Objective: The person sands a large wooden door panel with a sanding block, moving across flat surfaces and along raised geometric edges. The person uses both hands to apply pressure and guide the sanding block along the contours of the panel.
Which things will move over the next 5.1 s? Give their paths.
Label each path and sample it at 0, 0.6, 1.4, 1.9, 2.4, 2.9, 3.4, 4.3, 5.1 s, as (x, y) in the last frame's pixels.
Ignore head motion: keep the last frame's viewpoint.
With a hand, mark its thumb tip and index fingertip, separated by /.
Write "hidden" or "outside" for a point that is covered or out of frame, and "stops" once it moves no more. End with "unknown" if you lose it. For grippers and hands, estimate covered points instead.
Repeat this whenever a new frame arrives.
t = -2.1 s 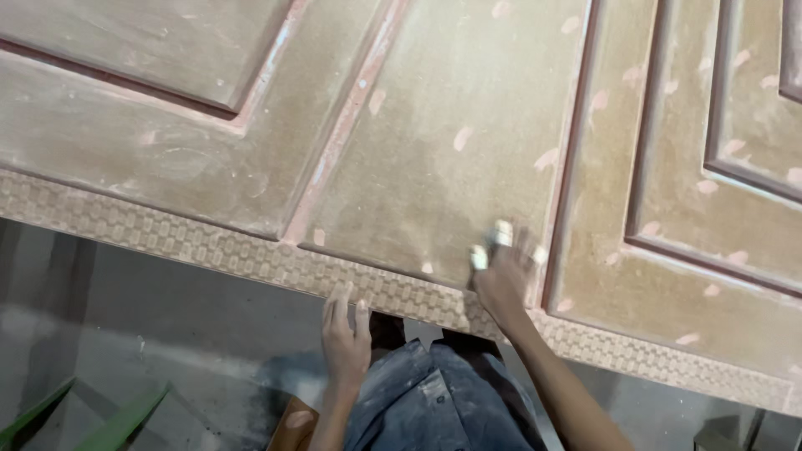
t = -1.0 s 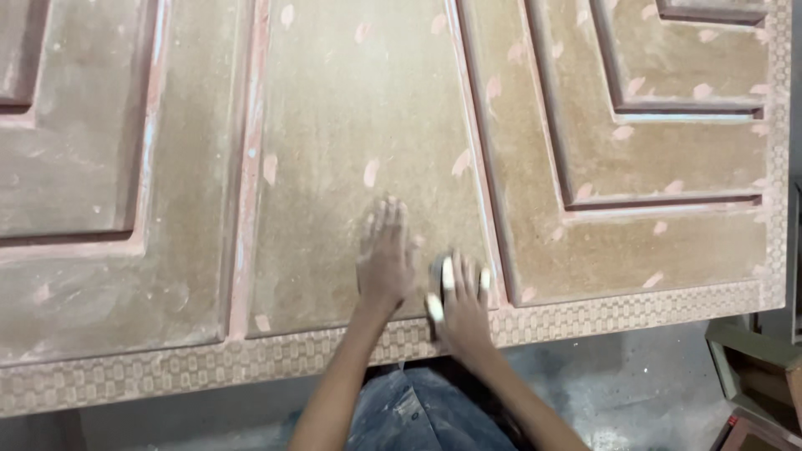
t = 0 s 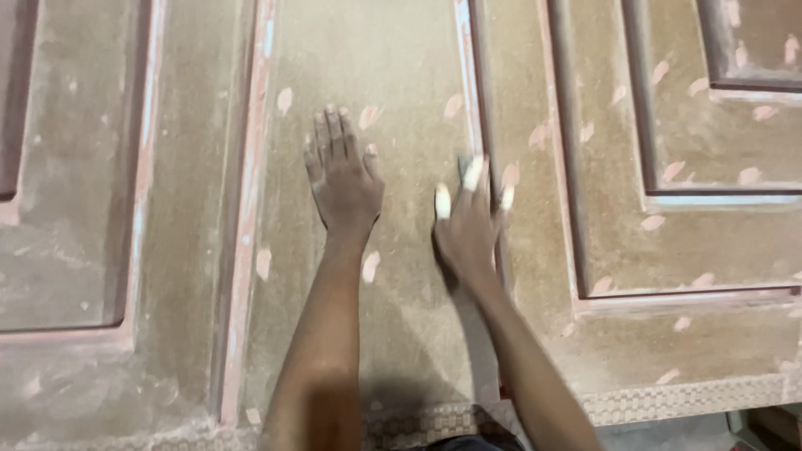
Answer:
folded gray sandpaper: (466, 169) outside outside outside outside outside outside outside outside
left hand: (369, 151)/(339, 112) (361, 96)/(327, 52) (365, 76)/(330, 29) (362, 16)/outside (365, 13)/outside (362, 11)/outside (364, 7)/outside (362, 6)/outside (360, 12)/outside
right hand: (441, 192)/(482, 161) (413, 22)/outside outside outside outside outside outside outside outside

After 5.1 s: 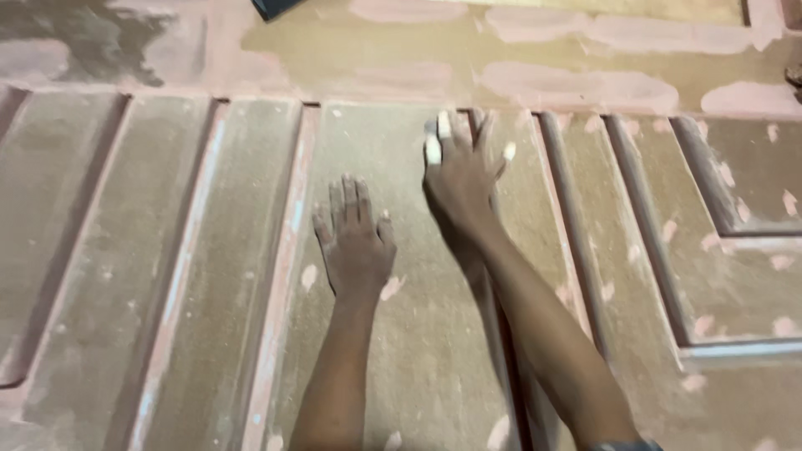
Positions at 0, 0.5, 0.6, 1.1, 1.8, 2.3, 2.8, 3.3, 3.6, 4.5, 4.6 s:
folded gray sandpaper: (434, 129) (417, 144) (424, 141) (423, 125) (332, 138) (341, 158) (332, 263) (319, 284) (322, 267) (324, 300) (325, 308)
left hand: (384, 219)/(356, 182) (384, 219)/(357, 183) (384, 220)/(357, 184) (379, 217)/(352, 182) (349, 218)/(315, 191) (344, 218)/(314, 191) (236, 252)/(192, 244) (237, 257)/(186, 245) stops
right hand: (429, 154)/(439, 129) (415, 155)/(430, 124) (420, 158)/(433, 127) (414, 146)/(438, 115) (336, 144)/(336, 112) (355, 173)/(348, 152) (341, 283)/(327, 256) (331, 297)/(319, 275) (327, 312)/(312, 283) (336, 336)/(316, 303) (335, 317)/(317, 288)

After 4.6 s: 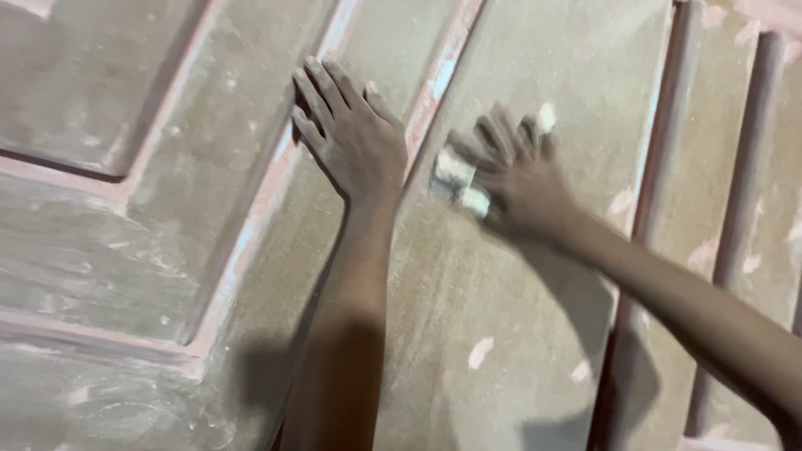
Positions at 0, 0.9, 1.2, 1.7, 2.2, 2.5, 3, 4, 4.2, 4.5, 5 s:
folded gray sandpaper: (444, 182) (453, 148) (436, 180) (445, 171) (473, 173) (454, 218) (464, 225) outside outside outside outside
left hand: (368, 91)/(320, 58) (369, 99)/(322, 66) (366, 97)/(321, 67) (365, 90)/(320, 60) (363, 98)/(319, 69) (360, 99)/(315, 69) (367, 94)/(322, 63) outside outside outside outside
right hand: (453, 195)/(440, 157) (453, 194)/(442, 154) (448, 203)/(434, 168) (449, 208)/(439, 169) (471, 195)/(505, 169) (464, 235)/(457, 212) (461, 241)/(470, 198) outside outside outside outside

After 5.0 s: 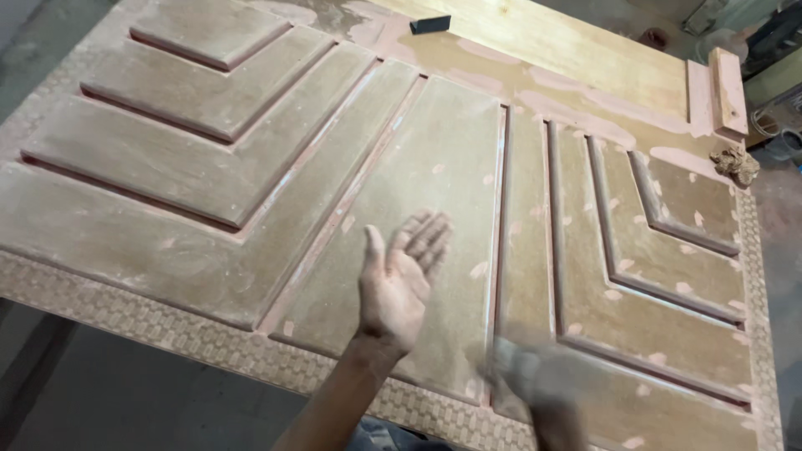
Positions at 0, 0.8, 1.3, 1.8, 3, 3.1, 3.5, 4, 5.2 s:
folded gray sandpaper: (514, 363) (429, 319) (396, 311) (398, 303) (369, 214) (371, 203) (359, 220) (363, 182) (367, 225)
left hand: (368, 225)/(432, 211) (397, 282)/(424, 289) (369, 265)/(384, 254) (372, 279)/(375, 276) (304, 215)/(269, 205) stops
right hand: (453, 339)/(455, 358) (446, 338)/(439, 351) (423, 331)/(422, 346) (411, 301)/(397, 291) (374, 229)/(360, 218) (368, 223)/(355, 214) (370, 228)/(349, 223) (348, 205)/(344, 198) (374, 238)/(357, 230)

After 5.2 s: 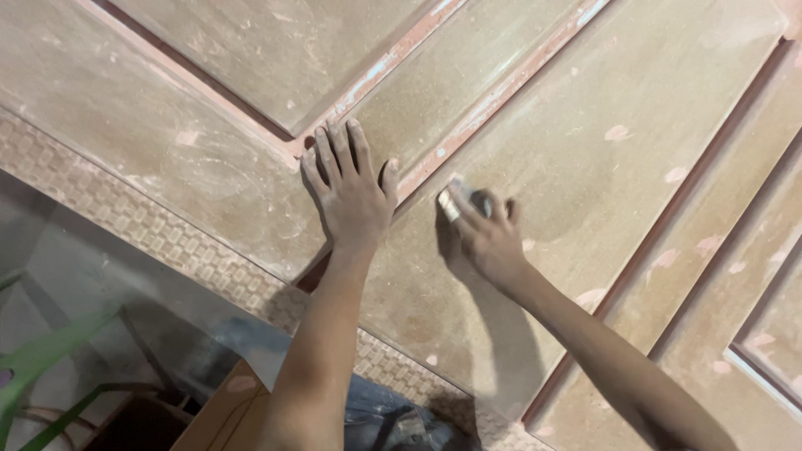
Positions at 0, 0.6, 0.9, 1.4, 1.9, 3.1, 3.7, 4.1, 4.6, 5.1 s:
folded gray sandpaper: (470, 198) (473, 195) (474, 195) (472, 190) (463, 197) (484, 182) (498, 178) (476, 190) (489, 191) (500, 193)
right hand: (468, 220)/(454, 200) (471, 211)/(459, 193) (467, 211)/(458, 193) (454, 201)/(450, 187) (461, 220)/(451, 199) (465, 195)/(461, 176) (468, 199)/(467, 179) (467, 209)/(454, 189) (467, 213)/(458, 190) (466, 214)/(463, 192)

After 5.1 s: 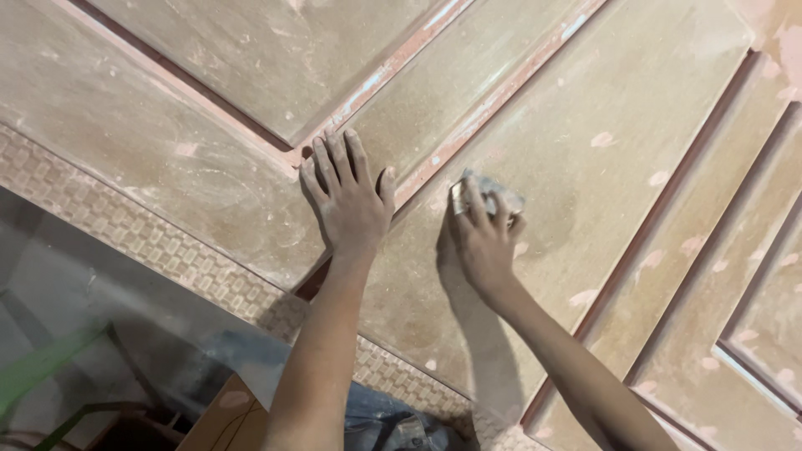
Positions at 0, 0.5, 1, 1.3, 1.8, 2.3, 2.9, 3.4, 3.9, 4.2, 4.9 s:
folded gray sandpaper: (494, 197) (485, 179) (499, 161) (511, 163) (507, 191) (460, 269) (361, 270) (250, 270) (283, 232) (278, 245) (292, 235)
left hand: (389, 169)/(346, 129) (386, 161)/(342, 122) (388, 164)/(345, 124) (390, 165)/(346, 126) (386, 163)/(341, 123) (401, 247)/(370, 213) (352, 306)/(368, 287) (238, 302)/(254, 268) (256, 280)/(278, 241) (258, 285)/(286, 249) (261, 289)/(285, 244)
right hand: (461, 219)/(458, 197) (463, 221)/(452, 191) (462, 205)/(466, 172) (451, 208)/(458, 182) (482, 216)/(491, 184) (480, 265)/(483, 243) (359, 280)/(369, 255) (383, 318)/(411, 305) (409, 305)/(436, 292) (411, 303)/(437, 290) (406, 314)/(436, 302)

